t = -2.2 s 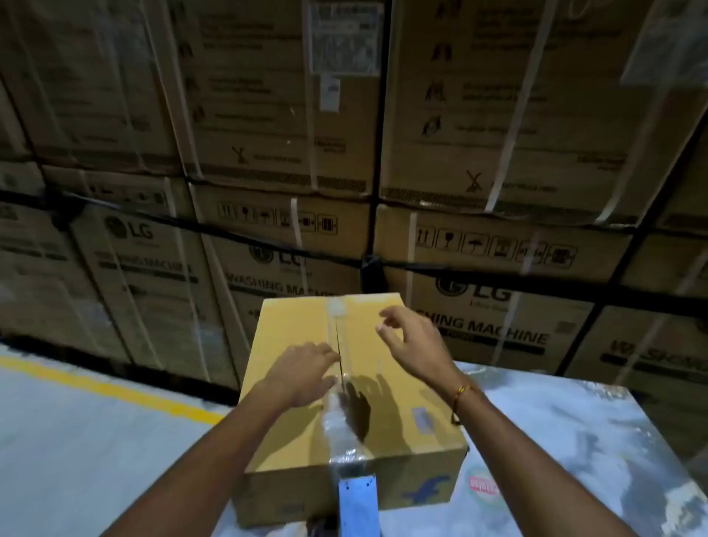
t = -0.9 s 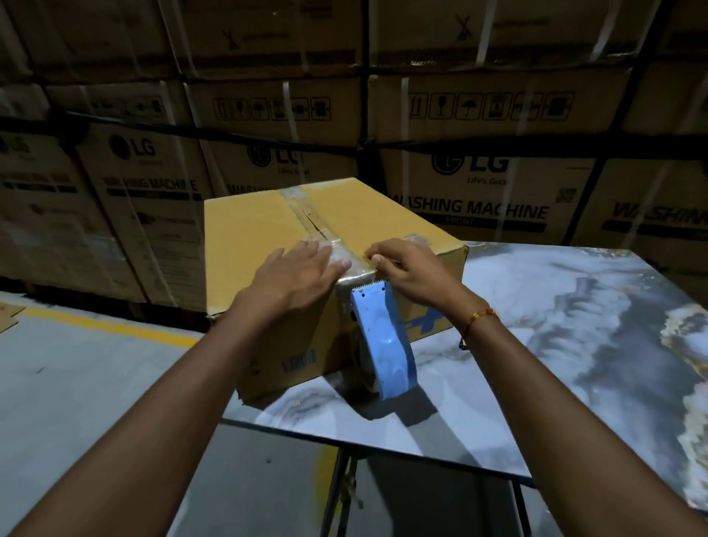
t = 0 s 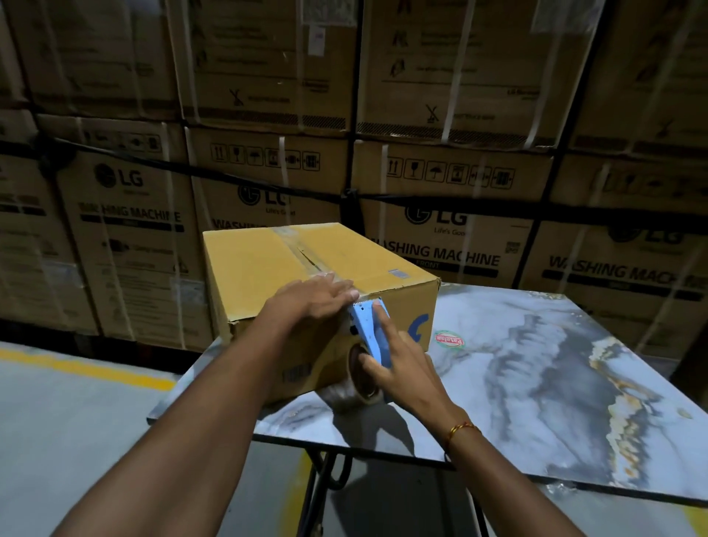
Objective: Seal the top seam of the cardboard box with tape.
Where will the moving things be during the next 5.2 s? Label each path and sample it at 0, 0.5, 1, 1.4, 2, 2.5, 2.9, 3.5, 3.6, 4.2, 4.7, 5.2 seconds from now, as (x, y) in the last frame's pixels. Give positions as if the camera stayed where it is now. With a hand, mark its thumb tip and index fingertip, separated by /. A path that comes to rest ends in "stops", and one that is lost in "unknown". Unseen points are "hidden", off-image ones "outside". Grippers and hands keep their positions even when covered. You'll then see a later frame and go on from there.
blue tape dispenser with clear tape roll: (368, 352) (390, 377) (399, 380) (409, 370) (441, 389) (447, 386) stops
left hand: (356, 292)/(350, 279) (354, 292)/(350, 279) (355, 297)/(350, 276) (350, 322)/(352, 279) (357, 332)/(353, 280) (345, 345)/(354, 280) (346, 343)/(352, 284) (357, 317)/(346, 284) (356, 319)/(347, 283) (340, 333)/(347, 279) (342, 328)/(332, 280) (338, 305)/(332, 279)
right hand: (362, 354)/(377, 299) (383, 375)/(387, 321) (388, 364)/(375, 324) (392, 342)/(371, 327) (428, 367)/(428, 367) (390, 339)/(391, 340) (359, 322)/(361, 335) (357, 322)/(356, 338) (356, 325)/(361, 348) (350, 303)/(363, 291) (344, 320)/(355, 291) (351, 306)/(352, 287)

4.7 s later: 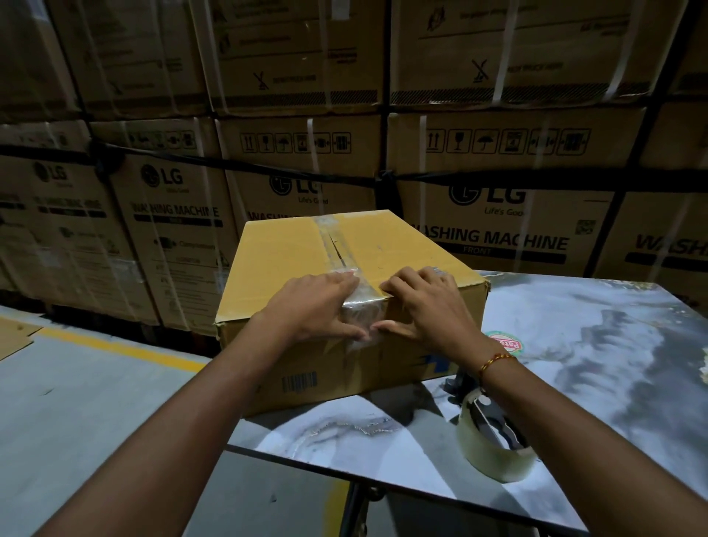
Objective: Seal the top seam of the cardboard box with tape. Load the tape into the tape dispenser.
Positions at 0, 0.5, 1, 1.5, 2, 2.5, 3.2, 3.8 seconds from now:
yellow-brown cardboard box: (348, 309) (350, 309) (351, 308) (350, 305) (355, 301) (357, 298) stops
blue tape dispenser with clear tape roll: (493, 430) (493, 430) (493, 430) (493, 430) (493, 430) (493, 430) (513, 445) (501, 438)
left hand: (369, 336)/(358, 278) (363, 310)/(357, 277) (354, 303)/(357, 278) (358, 336)/(339, 294) (355, 326)/(349, 287) (348, 307)/(350, 279) (398, 370)/(394, 339) (480, 397)/(440, 365)
right hand: (371, 327)/(386, 290) (378, 311)/(382, 286) (387, 298)/(381, 285) (373, 335)/(387, 291) (376, 319)/(386, 290) (376, 311)/(387, 289) (476, 357)/(477, 350) (505, 412)/(516, 409)

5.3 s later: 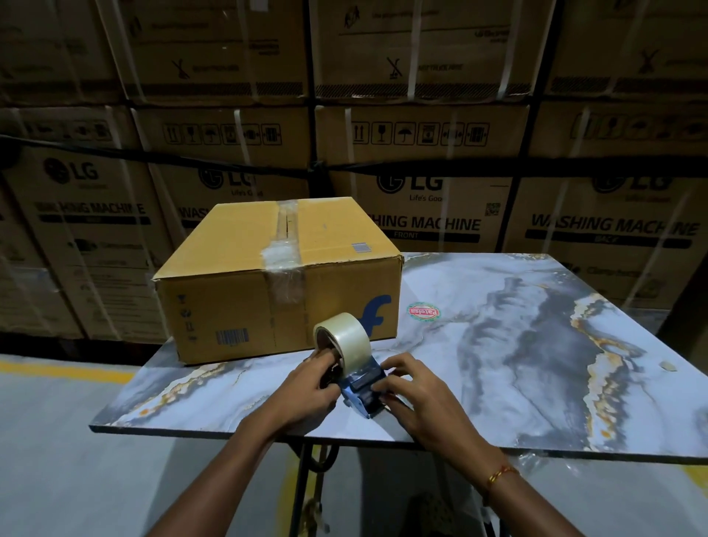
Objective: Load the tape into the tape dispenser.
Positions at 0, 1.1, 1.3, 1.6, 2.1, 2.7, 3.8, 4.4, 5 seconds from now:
blue tape dispenser with clear tape roll: (350, 361) (347, 347) stops
left hand: (333, 387)/(354, 350) (326, 366)/(338, 355) (326, 365)/(340, 357) (326, 365)/(338, 359) (326, 363)/(340, 355) (327, 363)/(337, 356) (340, 388)/(342, 362) (354, 406)/(351, 408) (345, 392)/(347, 400)
right hand: (380, 396)/(374, 389) (366, 384)/(366, 382) (365, 384)/(369, 381) (367, 385)/(371, 385) (371, 388)/(373, 389) (372, 398)/(376, 401) (364, 411)/(374, 412) (417, 355)/(402, 359) (383, 392)/(376, 391)

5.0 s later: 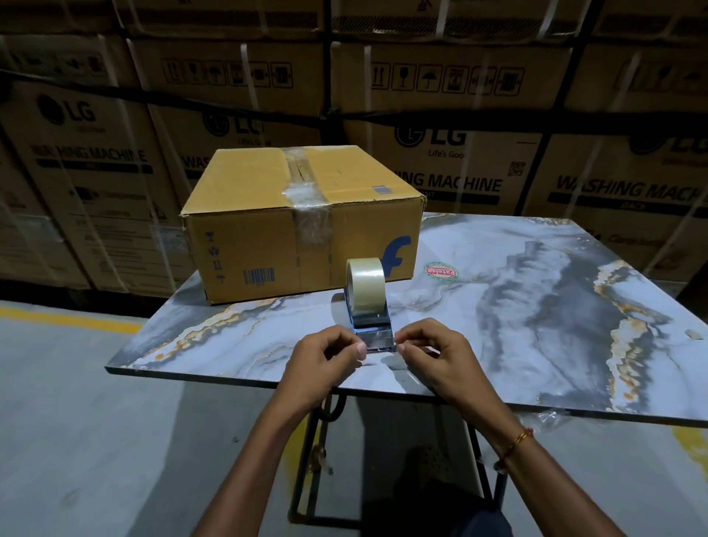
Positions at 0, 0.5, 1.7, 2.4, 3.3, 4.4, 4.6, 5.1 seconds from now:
left hand: (364, 345)/(366, 353) (364, 342)/(368, 351) (363, 335)/(367, 342) (361, 329)/(365, 340) (358, 331)/(362, 341) (372, 325)/(367, 343) (373, 329)/(370, 344) (371, 332)/(376, 342)
right hand: (403, 347)/(396, 345) (397, 340)/(398, 347) (398, 331)/(397, 345) (397, 332)/(395, 344) (403, 331)/(411, 337) (401, 338)/(408, 332) (404, 340)/(410, 333) (407, 335)/(413, 330)

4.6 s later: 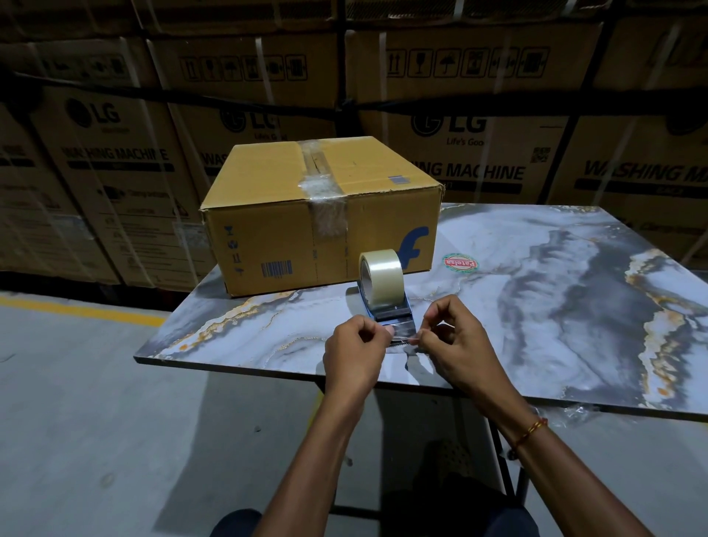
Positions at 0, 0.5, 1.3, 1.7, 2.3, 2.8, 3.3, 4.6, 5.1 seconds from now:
left hand: (390, 321)/(387, 336) (389, 324)/(394, 334) (398, 331)/(393, 340) (394, 334)/(392, 342) (397, 330)/(390, 338) (396, 333)/(392, 342) (394, 339)/(389, 341) (400, 338)/(376, 319) (405, 348)/(376, 313)
right hand: (422, 332)/(428, 325) (425, 328)/(432, 322) (425, 331)/(432, 321) (426, 332)/(433, 324) (401, 306)/(417, 294) (401, 313)/(414, 296) (409, 317)/(415, 297) (410, 329)/(416, 298) (411, 327)/(420, 297)

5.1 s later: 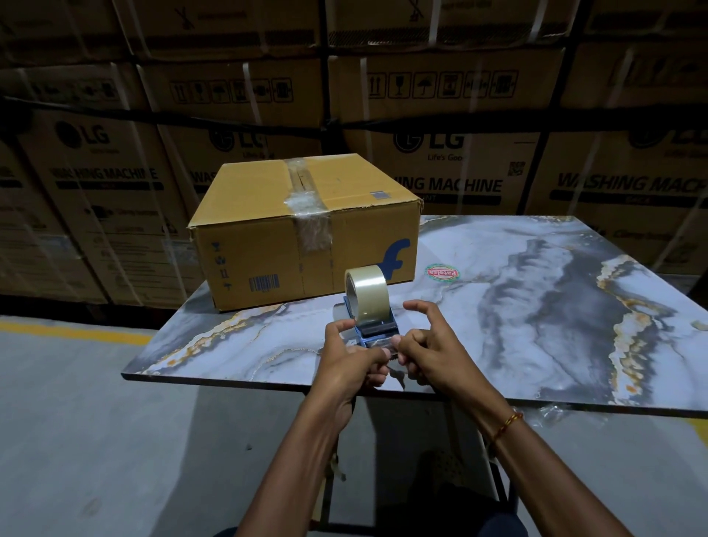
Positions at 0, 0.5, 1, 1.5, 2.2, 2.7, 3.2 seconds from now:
blue tape dispenser with clear tape roll: (371, 307) (373, 308) (371, 309) (384, 306) (511, 293) (572, 292) (605, 298)
left hand: (388, 356)/(360, 322) (375, 361)/(362, 336) (389, 322)/(363, 312) (392, 323)/(376, 321) (502, 272)/(490, 273) (559, 265)/(551, 273) (581, 274)/(560, 274)
right hand: (393, 335)/(401, 306) (410, 325)/(408, 314) (408, 344)/(388, 332) (423, 322)/(421, 315) (529, 278)/(522, 296) (599, 283)/(610, 311) (628, 274)/(634, 298)

